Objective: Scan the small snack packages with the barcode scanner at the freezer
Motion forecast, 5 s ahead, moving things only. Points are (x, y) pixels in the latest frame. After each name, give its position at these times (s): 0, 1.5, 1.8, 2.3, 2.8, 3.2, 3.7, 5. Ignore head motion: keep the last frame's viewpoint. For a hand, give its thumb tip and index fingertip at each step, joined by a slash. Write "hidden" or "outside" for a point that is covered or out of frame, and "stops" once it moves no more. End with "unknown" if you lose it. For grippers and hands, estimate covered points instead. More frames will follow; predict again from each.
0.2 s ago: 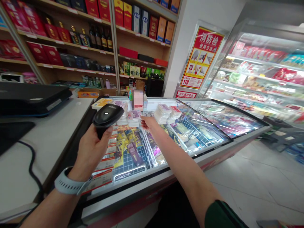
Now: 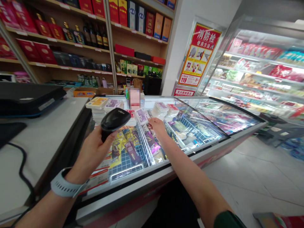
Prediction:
black barcode scanner: (115, 121) (122, 124) (112, 120) (96, 114) (106, 117) (130, 129) (131, 131) (98, 115)
red-label snack pack: (131, 113) (131, 113) (131, 113) (131, 113) (136, 115) (149, 121) (149, 121) (148, 118)
left hand: (116, 133)/(112, 128) (121, 137)/(117, 134) (114, 133)/(109, 131) (101, 127)/(97, 125) (108, 129)/(103, 126) (128, 141)/(124, 140) (129, 142)/(125, 142) (102, 127)/(97, 125)

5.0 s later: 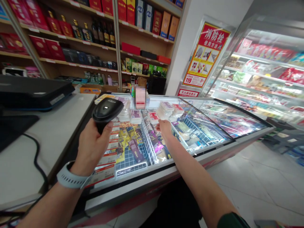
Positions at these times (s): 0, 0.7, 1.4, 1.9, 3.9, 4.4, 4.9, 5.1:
black barcode scanner: (107, 111) (109, 111) (139, 129) (137, 129) (111, 112) (112, 112) (129, 121) (138, 129)
purple-label snack pack: (136, 114) (137, 113) (150, 122) (149, 123) (155, 115) (155, 115) (155, 115) hidden
blue-label snack pack: hidden hidden hidden hidden (135, 115) (135, 115) (152, 122) (156, 122)
left hand: (111, 123)/(106, 121) (112, 123)/(108, 119) (134, 139)/(133, 135) (134, 140)/(131, 137) (115, 124)/(109, 123) (115, 125)/(109, 123) (128, 133)/(124, 130) (135, 140)/(133, 136)
right hand: (158, 119)/(157, 121) (139, 116)/(141, 117) (157, 126)/(157, 127) (157, 127)/(157, 127) (138, 119)/(139, 123) (138, 120)/(137, 122) (160, 124)/(160, 125) (164, 126)/(164, 127)

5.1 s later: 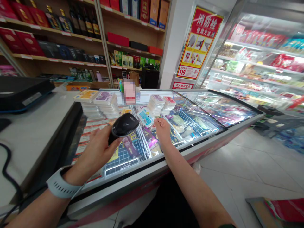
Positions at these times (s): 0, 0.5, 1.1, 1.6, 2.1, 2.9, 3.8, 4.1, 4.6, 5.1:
black barcode scanner: (124, 125) (128, 129) (128, 129) (122, 124) (99, 112) (92, 109) (124, 125) (127, 126) stops
blue-label snack pack: (146, 117) (145, 117) (146, 117) (146, 115) (146, 109) stops
yellow-label snack pack: (126, 111) (126, 111) (126, 111) (126, 111) (126, 111) (124, 112) (145, 121) stops
left hand: (121, 137)/(119, 133) (124, 140)/(120, 140) (124, 140)/(120, 139) (121, 135)/(116, 133) (102, 125)/(98, 120) (95, 122)/(92, 119) (122, 138)/(118, 133) (125, 140)/(121, 135) stops
right hand: (155, 120)/(154, 121) (155, 120)/(155, 121) (155, 120)/(155, 121) (155, 118)/(154, 122) (152, 110)/(153, 113) (118, 118)/(130, 115) (145, 132)/(152, 120) stops

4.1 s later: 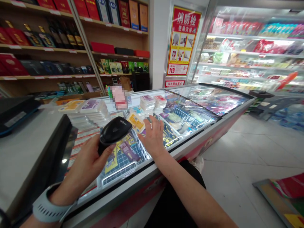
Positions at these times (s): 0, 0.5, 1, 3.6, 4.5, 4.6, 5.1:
black barcode scanner: (115, 130) (115, 131) (115, 131) (39, 117) (114, 131) stops
yellow-label snack pack: (136, 122) (136, 123) (136, 122) (133, 107) hidden hidden hidden
purple-label snack pack: (91, 104) (91, 104) (91, 104) (102, 105) (131, 115) stops
left hand: (115, 144)/(111, 141) (115, 145)/(111, 142) (116, 144)/(110, 142) (57, 128)/(59, 126) (110, 144)/(108, 138) stops
right hand: (139, 133)/(144, 121) (139, 133)/(143, 121) (139, 133)/(143, 120) (111, 106)/(115, 111) (142, 119)/(143, 120) stops

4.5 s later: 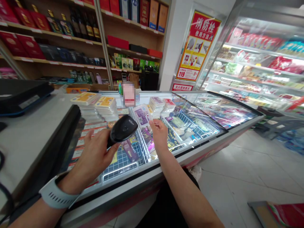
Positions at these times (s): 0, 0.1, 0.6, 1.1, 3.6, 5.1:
black barcode scanner: (123, 129) (124, 129) (124, 130) (126, 131) (69, 109) (125, 129)
purple-label snack pack: (142, 116) (141, 116) (142, 115) (142, 115) (146, 108) (146, 108)
yellow-label snack pack: (105, 101) (105, 101) (105, 101) (105, 101) (110, 103) (138, 116)
left hand: (117, 142)/(116, 136) (118, 142)/(117, 137) (118, 143)/(117, 137) (119, 144)/(118, 138) (76, 122)/(75, 119) (116, 143)/(117, 136)
right hand: (151, 121)/(151, 122) (150, 121)/(151, 122) (151, 121)/(151, 122) (151, 120)/(151, 121) (115, 105)/(119, 110) (148, 124)/(149, 125)

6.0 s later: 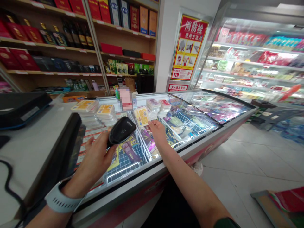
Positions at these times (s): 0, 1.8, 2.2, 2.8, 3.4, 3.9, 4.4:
black barcode scanner: (121, 130) (41, 114) (81, 116) (129, 135) (128, 135) (127, 134) (125, 132)
yellow-label snack pack: (142, 117) (144, 108) stops
yellow-label snack pack: (105, 110) (105, 110) (120, 111) (145, 122) (144, 123) (152, 124) (164, 122)
left hand: (116, 144)/(116, 137) (59, 127)/(52, 122) (86, 130)/(82, 124) (124, 147)/(123, 142) (124, 147)/(123, 143) (124, 146)/(121, 144) (123, 145)/(121, 141)
right hand: (149, 121)/(149, 124) (107, 112)/(112, 116) (128, 115)/(129, 118) (151, 128)/(152, 128) (151, 129)/(152, 129) (158, 126)/(159, 128) (167, 123)/(168, 124)

